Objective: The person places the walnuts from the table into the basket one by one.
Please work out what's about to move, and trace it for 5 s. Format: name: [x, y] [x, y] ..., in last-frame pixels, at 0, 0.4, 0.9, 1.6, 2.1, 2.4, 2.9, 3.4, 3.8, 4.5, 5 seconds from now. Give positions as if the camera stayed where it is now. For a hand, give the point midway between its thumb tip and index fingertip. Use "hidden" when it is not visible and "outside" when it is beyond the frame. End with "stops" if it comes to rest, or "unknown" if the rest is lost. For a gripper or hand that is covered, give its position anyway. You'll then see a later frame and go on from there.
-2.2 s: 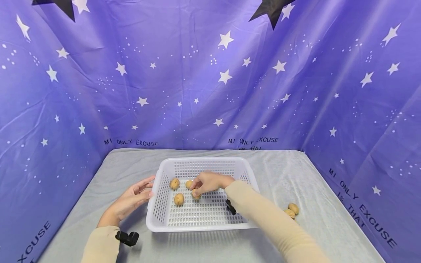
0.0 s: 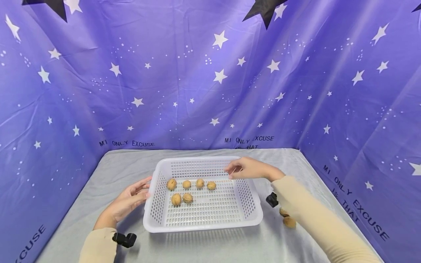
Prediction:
walnut: [289, 206] [289, 206] [289, 206] [290, 205] [288, 200] [282, 188] [260, 173] [229, 172] [212, 185] [201, 197] [200, 197]
right hand: [230, 176] [258, 175] [283, 190] [292, 203] [291, 198] [284, 186] [262, 172] [229, 172] [212, 184] [201, 197] [201, 196]

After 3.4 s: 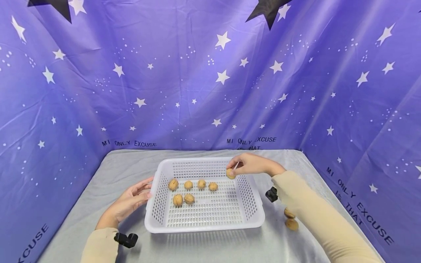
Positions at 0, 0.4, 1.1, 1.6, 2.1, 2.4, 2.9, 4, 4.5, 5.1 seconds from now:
walnut: [231, 173] [214, 186] [203, 198] stops
walnut: [289, 213] [289, 213] [289, 213] [289, 213] [289, 213] [289, 213] [289, 213] [290, 213] [286, 201] [262, 179]
right hand: [231, 173] [214, 185] [202, 198] [202, 197] [208, 185] [217, 177] [247, 175] [290, 210] [286, 199] [263, 177]

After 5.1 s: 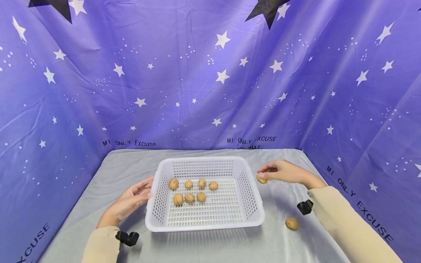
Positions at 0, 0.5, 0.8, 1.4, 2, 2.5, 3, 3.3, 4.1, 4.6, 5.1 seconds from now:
walnut: [262, 178] [233, 175] [223, 182] [213, 195] stops
walnut: [292, 224] [292, 224] [292, 224] [292, 224] [292, 224] [292, 224] [292, 224] [292, 224] [292, 224] [292, 225] [285, 201]
right hand: [263, 176] [234, 175] [222, 181] [213, 195] [214, 196] [216, 187] [235, 175] [252, 174] [287, 209] [295, 224] [287, 200]

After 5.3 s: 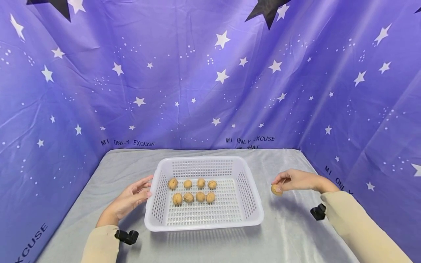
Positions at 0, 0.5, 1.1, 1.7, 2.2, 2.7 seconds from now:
walnut: [277, 189] [248, 178] [224, 187] [222, 196] stops
right hand: [279, 189] [250, 179] [225, 188] [223, 195] [224, 197] [222, 193]

